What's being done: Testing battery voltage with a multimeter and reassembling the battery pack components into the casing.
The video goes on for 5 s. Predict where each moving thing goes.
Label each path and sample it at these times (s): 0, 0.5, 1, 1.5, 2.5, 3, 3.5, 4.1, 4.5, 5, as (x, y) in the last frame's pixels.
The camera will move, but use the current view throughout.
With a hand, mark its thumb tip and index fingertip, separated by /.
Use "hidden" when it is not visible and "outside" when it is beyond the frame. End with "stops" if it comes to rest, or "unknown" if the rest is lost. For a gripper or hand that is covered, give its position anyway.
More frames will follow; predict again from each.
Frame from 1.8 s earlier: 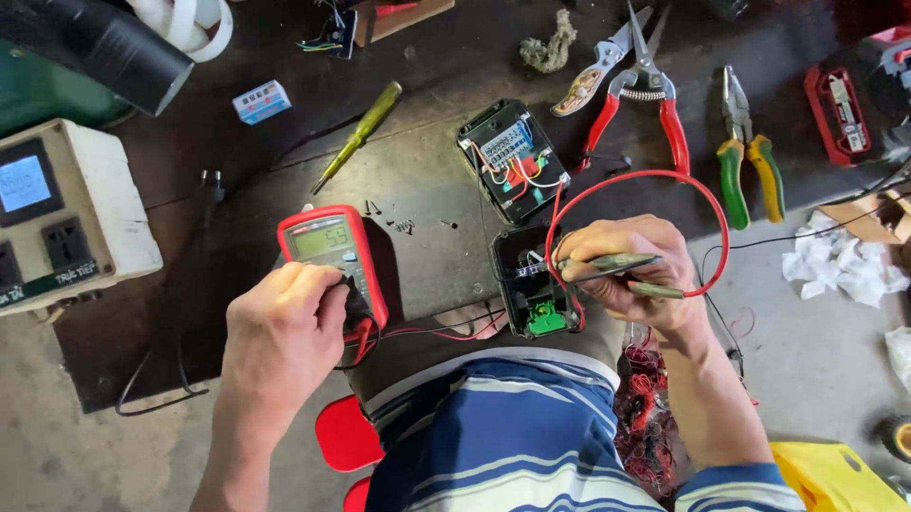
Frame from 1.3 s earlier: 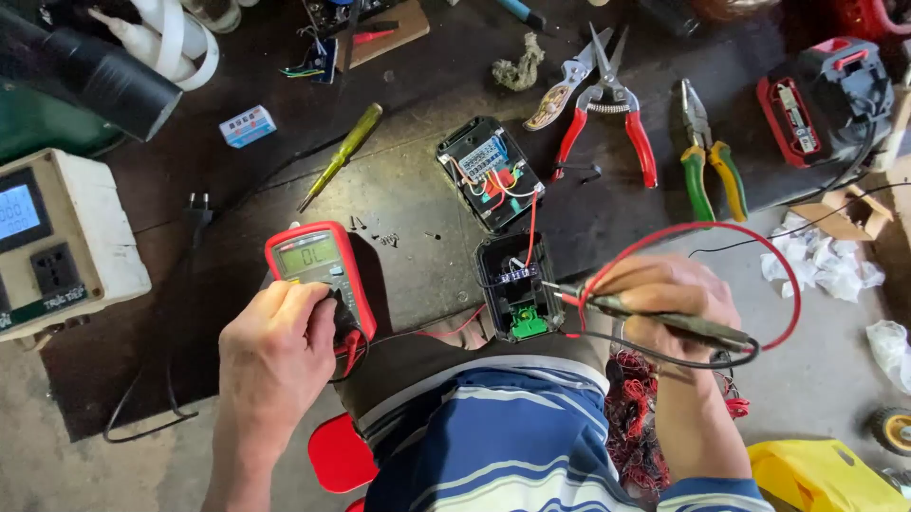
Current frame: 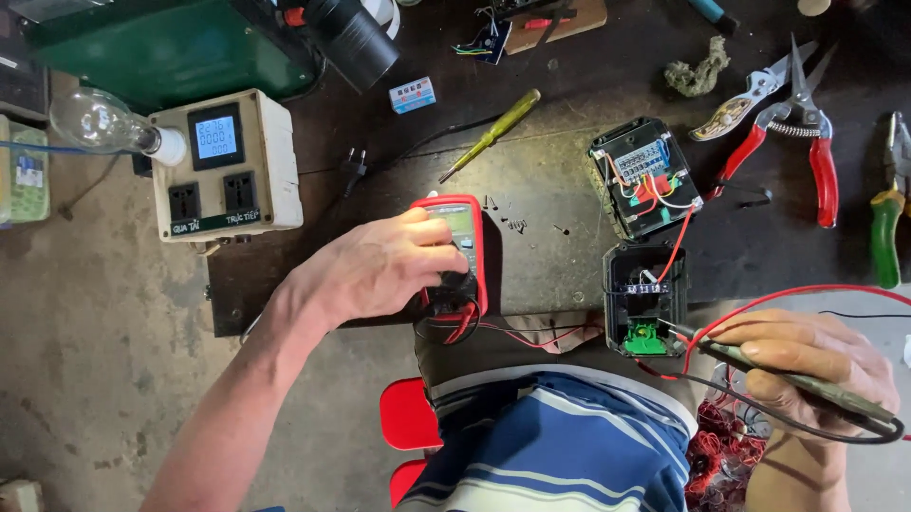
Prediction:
red-lead test probe: (776, 375) (780, 398) (787, 413) (742, 467) (717, 505) (712, 491) (701, 488) (747, 364) (750, 351) (750, 351)
black-lead test probe: (793, 378) (802, 407) (784, 421) (725, 459) (633, 455) (652, 458) (605, 423) (582, 365) (587, 367) (594, 365)
left hand: (431, 272)/(451, 271) (458, 267)/(434, 277) (457, 271)/(453, 264) (579, 388)/(592, 361) (585, 434)/(635, 433) (632, 474)/(637, 471) (630, 435)/(613, 420) (608, 355)/(616, 335) (611, 354)/(621, 332) (617, 352)/(626, 328)
right hand: (749, 378)/(753, 351) (758, 397)/(759, 376) (744, 418)/(739, 393) (675, 464)/(675, 437) outside/(667, 506) (667, 502)/outside outside/(650, 480) (694, 339)/(717, 347) (700, 325)/(720, 336) (698, 321)/(723, 333)

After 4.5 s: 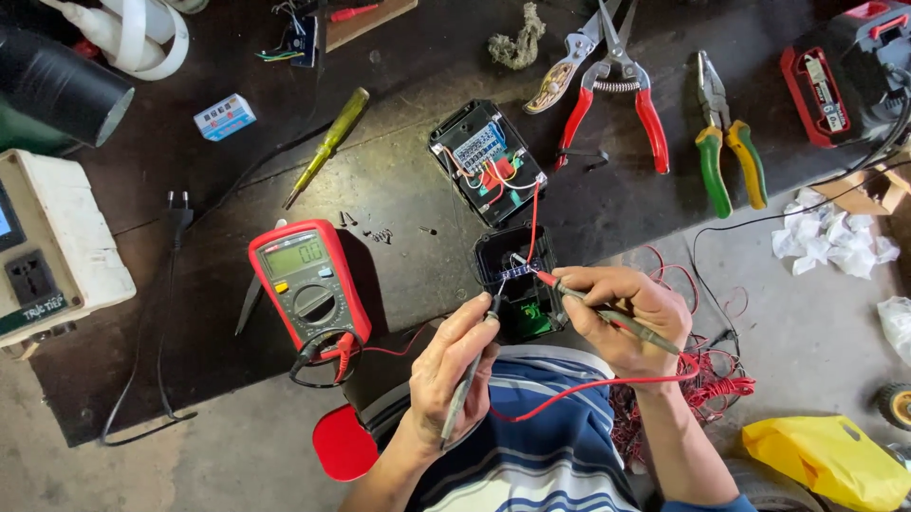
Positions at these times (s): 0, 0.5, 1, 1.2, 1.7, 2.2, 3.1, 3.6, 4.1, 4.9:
red digital multimeter: (310, 286) (310, 286) (310, 286) (310, 286) (310, 286) (310, 286) (310, 286) (322, 358) hidden hidden
red-lead test probe: (609, 311) (609, 310) (611, 311) (609, 315) (610, 310) (610, 310) (607, 496) hidden hidden hidden
black-lead test probe: (468, 370) (474, 366) (475, 360) (474, 361) (472, 372) (473, 373) (546, 492) hidden hidden hidden
left hand: (490, 349)/(492, 325) (494, 345)/(495, 320) (492, 344)/(495, 318) (484, 351)/(492, 323) (488, 342)/(487, 327) (490, 343)/(489, 328) (463, 466)/(465, 439) (356, 380)/(315, 377) (499, 296)/(561, 298) (409, 353)/(408, 360)
right hand: (565, 297)/(581, 304) (563, 293)/(584, 300) (564, 293)/(583, 302) (564, 292)/(582, 303) (564, 289)/(586, 300) (566, 290)/(587, 301) (572, 472)/(542, 450) (598, 307)/(583, 296) (626, 219)/(625, 223) (511, 365)/(593, 283)

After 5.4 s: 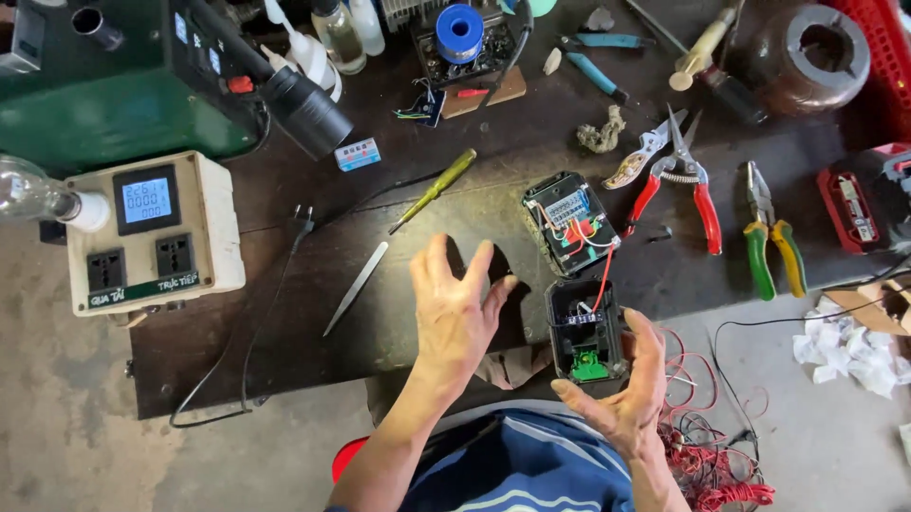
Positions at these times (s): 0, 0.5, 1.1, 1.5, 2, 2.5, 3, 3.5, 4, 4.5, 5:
black battery casing cover with green latch: (585, 333) (583, 327) (583, 327) (585, 327) (609, 325) (611, 319) (650, 261) (632, 255) (672, 220) (635, 194) (607, 190)
small metal spring: hidden hidden hidden (451, 277) (478, 291) (560, 337) (590, 343) (621, 340) hidden hidden hidden
left hand: (507, 272)/(488, 247) (486, 265)/(476, 252) (454, 264)/(455, 268) (448, 284)/(450, 280) (477, 302)/(481, 296) (558, 336)/(560, 340) (585, 342)/(594, 343) (612, 340)/(621, 337) (568, 341)/(580, 333) (552, 298)/(553, 300) (544, 299)/(548, 300)
right hand: (561, 384)/(632, 314) (572, 380)/(642, 322) (563, 356)/(610, 320) (555, 359)/(625, 308) (596, 339)/(639, 298) (661, 355)/(642, 307) (675, 255)/(711, 205) (645, 263)/(659, 208) (679, 243)/(678, 196) (631, 223)/(642, 158) (606, 192)/(608, 151)

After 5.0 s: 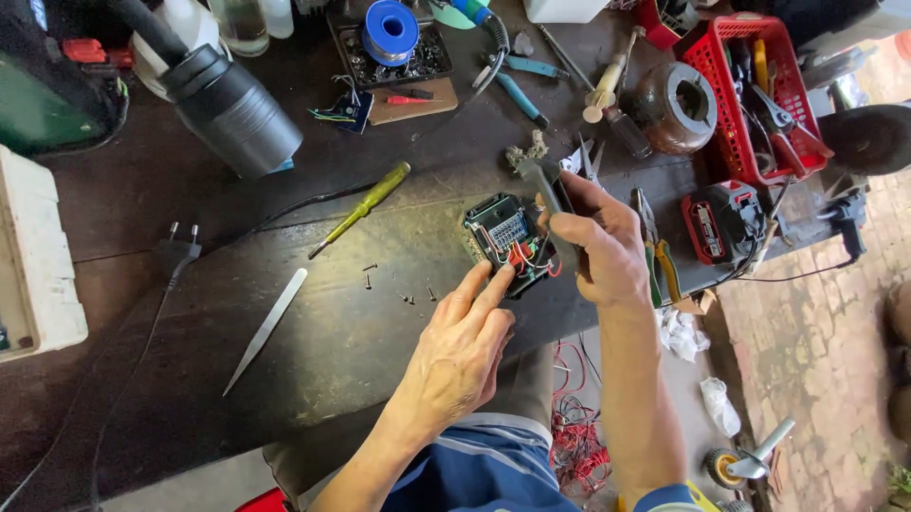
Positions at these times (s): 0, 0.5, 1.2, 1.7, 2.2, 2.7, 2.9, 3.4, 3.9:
black battery casing cover with green latch: (552, 216) (557, 216) (567, 217) (571, 221) (574, 222) (561, 220) (559, 224) (540, 226) (550, 220)
left hand: (499, 328)/(503, 329) (476, 285)/(485, 279) (498, 211)/(501, 209) (494, 211)/(497, 213) (497, 216)/(500, 215) (478, 249)/(488, 244) (513, 314)/(511, 278) (524, 326)/(516, 279) (544, 317)/(533, 271)
right hand: (556, 220)/(548, 177) (561, 224)/(554, 176) (574, 235)/(559, 182) (583, 237)/(565, 188) (578, 237)/(565, 185) (566, 236)/(557, 186) (563, 233)/(559, 184) (523, 243)/(552, 180) (543, 230)/(555, 174)

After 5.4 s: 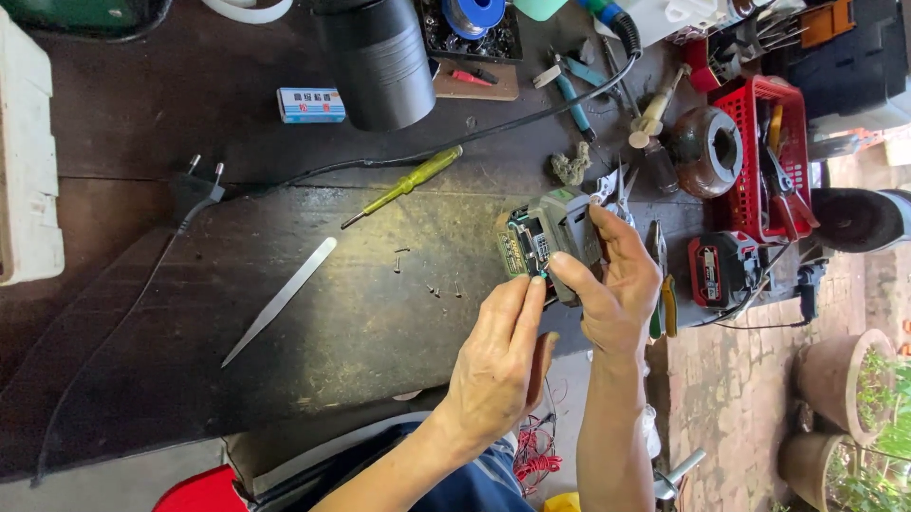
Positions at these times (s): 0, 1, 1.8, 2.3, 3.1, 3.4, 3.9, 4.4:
black battery casing cover with green latch: (569, 242) (586, 239) (600, 241) (604, 242) (585, 251) (593, 247) (594, 248) (586, 253)
battery pack base with circuit board: (530, 249) (535, 250) (563, 253) (559, 257) (552, 261) stops
left hand: (552, 332)/(540, 282) (530, 336)/(515, 280) (546, 323)/(522, 209) (552, 318)/(517, 210) (551, 323)/(521, 221) stops
right hand: (556, 255)/(594, 206) (582, 254)/(601, 208) (617, 253)/(608, 225) (627, 232)/(600, 207) (601, 254)/(590, 223) (618, 241)/(589, 224) (620, 242)/(582, 222) (606, 252)/(582, 224)

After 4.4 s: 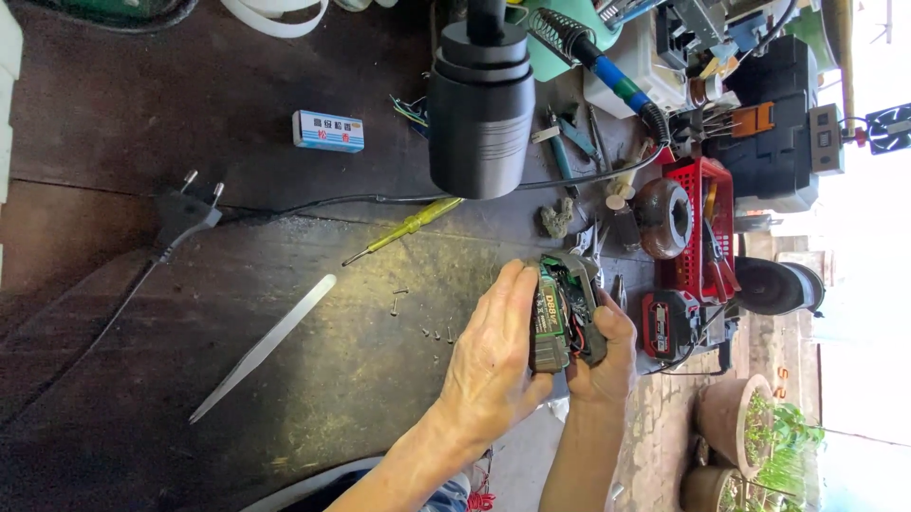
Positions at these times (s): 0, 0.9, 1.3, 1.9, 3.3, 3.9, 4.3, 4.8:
black battery casing cover with green latch: (578, 307) (554, 316) (550, 319) (567, 323) (595, 336) (603, 341) (610, 366) (587, 398)
battery pack base with circuit board: (548, 316) (526, 328) (522, 330) (542, 335) (588, 327) (598, 331) (610, 352) (592, 383)
left hand: (543, 373)/(529, 272) (521, 382)/(513, 284) (517, 381)/(510, 283) (539, 385)/(558, 275) (580, 370)/(568, 262) (594, 370)/(568, 276) (583, 399)/(616, 309) (564, 431)/(603, 357)
right hand: (600, 309)/(574, 278) (544, 352)/(576, 296) (545, 356)/(573, 299) (548, 352)/(583, 304) (608, 379)/(589, 353) (621, 382)/(594, 359) (620, 426)/(606, 368) (590, 443)/(605, 380)

